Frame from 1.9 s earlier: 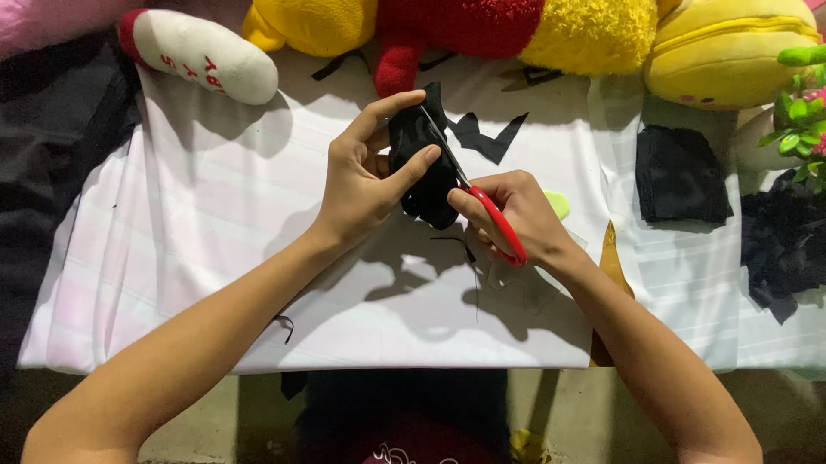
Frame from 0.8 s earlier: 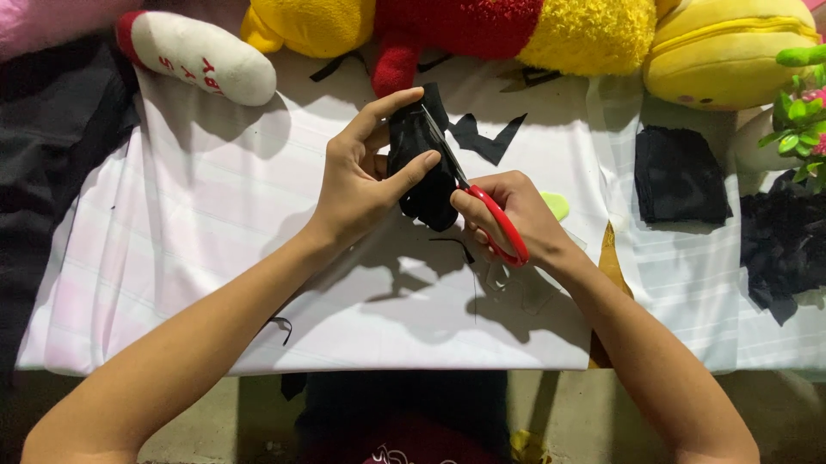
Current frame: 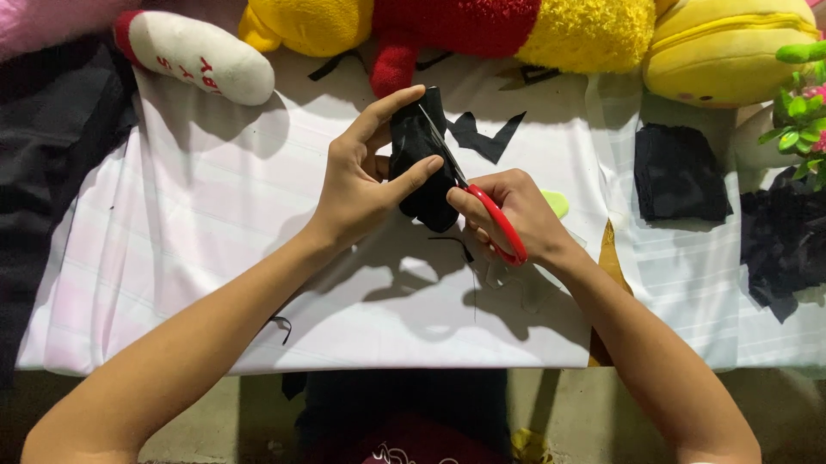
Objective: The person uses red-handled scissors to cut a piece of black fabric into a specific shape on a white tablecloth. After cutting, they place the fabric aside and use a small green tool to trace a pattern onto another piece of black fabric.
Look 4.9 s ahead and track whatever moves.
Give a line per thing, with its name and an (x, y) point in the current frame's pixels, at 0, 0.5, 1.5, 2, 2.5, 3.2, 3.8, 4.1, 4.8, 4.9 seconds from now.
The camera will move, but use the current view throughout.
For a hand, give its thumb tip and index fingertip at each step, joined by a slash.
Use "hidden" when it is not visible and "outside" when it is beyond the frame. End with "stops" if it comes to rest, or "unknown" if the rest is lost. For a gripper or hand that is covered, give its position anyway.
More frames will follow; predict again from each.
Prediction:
red-handled scissors: (469, 187) (471, 186) (476, 190) (480, 190) (483, 191) (481, 198) (478, 200) (479, 199) (483, 188) (485, 186)
black fabric piece with ragged edges: (422, 160) (419, 167) (410, 155) (409, 160) (410, 163) (413, 173) (412, 177) (413, 177) (409, 169) (409, 167)
left hand: (436, 171)/(420, 88) (407, 131)/(411, 97) (389, 110)/(405, 101) (397, 121)/(409, 104) (412, 144)/(414, 107) (415, 164)/(419, 125) (417, 170)/(423, 129) (417, 170)/(423, 129) (418, 149)/(415, 101) (409, 140)/(407, 116)
right hand: (452, 198)/(485, 234) (456, 194)/(479, 232) (464, 200)/(484, 235) (467, 201)/(490, 236) (469, 206)/(498, 236) (467, 217)/(493, 241) (466, 217)/(496, 243) (465, 214)/(498, 244) (469, 201)/(500, 238) (469, 198)/(500, 235)

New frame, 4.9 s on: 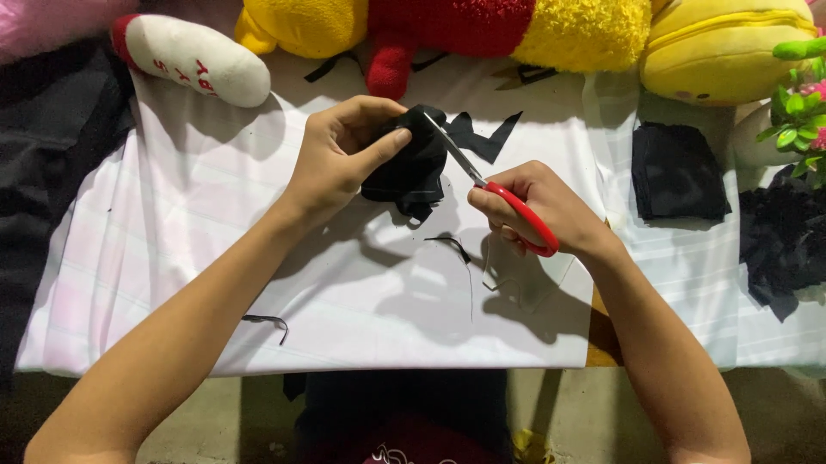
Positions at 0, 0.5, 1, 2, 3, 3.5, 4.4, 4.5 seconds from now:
red-handled scissors: (485, 184) (494, 146) (510, 131) (496, 139) (485, 191) (490, 196) (490, 205) (490, 205)
black fabric piece with ragged edges: (409, 165) (407, 199) (418, 197) (425, 198) (404, 169) (402, 170) (407, 188) (407, 189)
left hand: (409, 138)/(408, 114) (424, 166)/(433, 152) (430, 187)/(437, 156) (403, 170)/(439, 181) (413, 134)/(410, 119) (407, 141)/(409, 121) (412, 180)/(423, 155) (411, 181)/(422, 156)
right hand: (470, 197)/(501, 234) (467, 168)/(465, 178) (470, 171)/(472, 157) (460, 183)/(462, 171) (480, 213)/(501, 237) (486, 218)/(507, 239) (485, 226)/(514, 244) (486, 226)/(515, 247)

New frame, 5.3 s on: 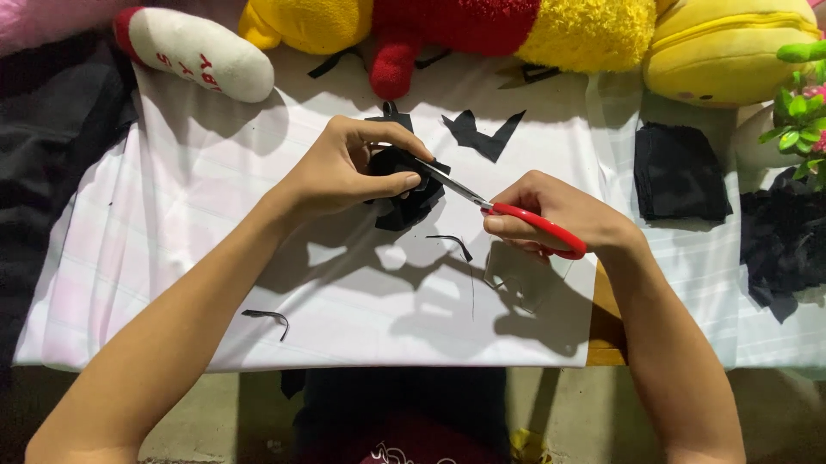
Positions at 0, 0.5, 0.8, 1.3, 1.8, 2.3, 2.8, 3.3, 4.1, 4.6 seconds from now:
red-handled scissors: (490, 206) (487, 209) (485, 208) (483, 207) (481, 209) (482, 207) (481, 208) (481, 208) (496, 184) (495, 183)
black fabric piece with ragged edges: (409, 189) (414, 190) (412, 190) (415, 189) (413, 192) (415, 191) (414, 193) (417, 195) (420, 172) (403, 159)
left hand: (413, 183)/(425, 156) (420, 189)/(434, 163) (421, 187)/(433, 159) (426, 189)/(440, 158) (426, 189)/(437, 158) (426, 192)/(440, 159) (427, 192)/(439, 159) (433, 198)/(446, 162) (426, 160)/(434, 126) (385, 108)/(409, 109)
right hand: (486, 226)/(519, 253) (479, 227)/(519, 252) (479, 226)/(523, 250) (477, 226)/(514, 251) (477, 231)/(513, 252) (477, 226)/(512, 251) (477, 227)/(514, 253) (474, 227)/(511, 254) (483, 196)/(518, 234) (483, 194)/(509, 236)

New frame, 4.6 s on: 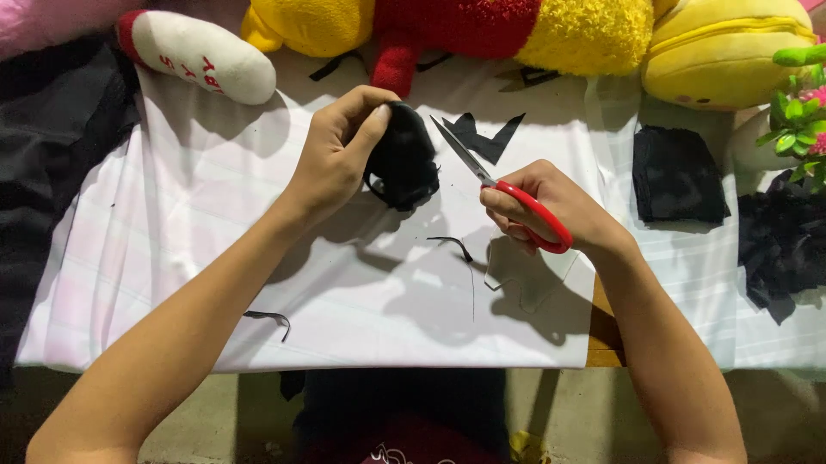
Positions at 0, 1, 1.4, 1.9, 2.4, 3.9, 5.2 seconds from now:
red-handled scissors: (494, 183) (497, 150) (499, 149) (508, 139) (498, 149) (494, 149) (466, 191)
black fabric piece with ragged edges: (403, 159) (412, 200) (425, 197) (424, 174) (424, 192) (423, 190) (397, 167)
left hand: (385, 108)/(409, 109) (439, 174)/(445, 159) (433, 183)/(441, 137) (400, 127)/(425, 116) (433, 187)/(439, 127) (430, 179)/(453, 171) (420, 134)/(411, 106)
right hand: (482, 194)/(508, 236) (467, 180)/(463, 178) (468, 185)/(467, 180) (478, 170)/(474, 181) (468, 183)/(464, 184) (463, 178)/(462, 179) (450, 198)/(465, 236)

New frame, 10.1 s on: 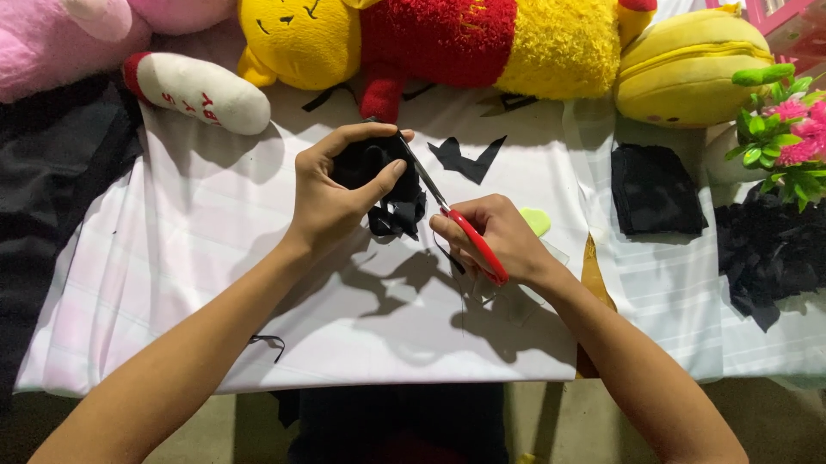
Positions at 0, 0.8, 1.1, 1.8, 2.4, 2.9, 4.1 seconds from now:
left hand: (406, 166)/(397, 129) (408, 168)/(396, 124) (408, 167)/(396, 123) (409, 170)/(395, 120) (408, 171)/(396, 123) (412, 172)/(398, 122) (388, 147)/(383, 119)

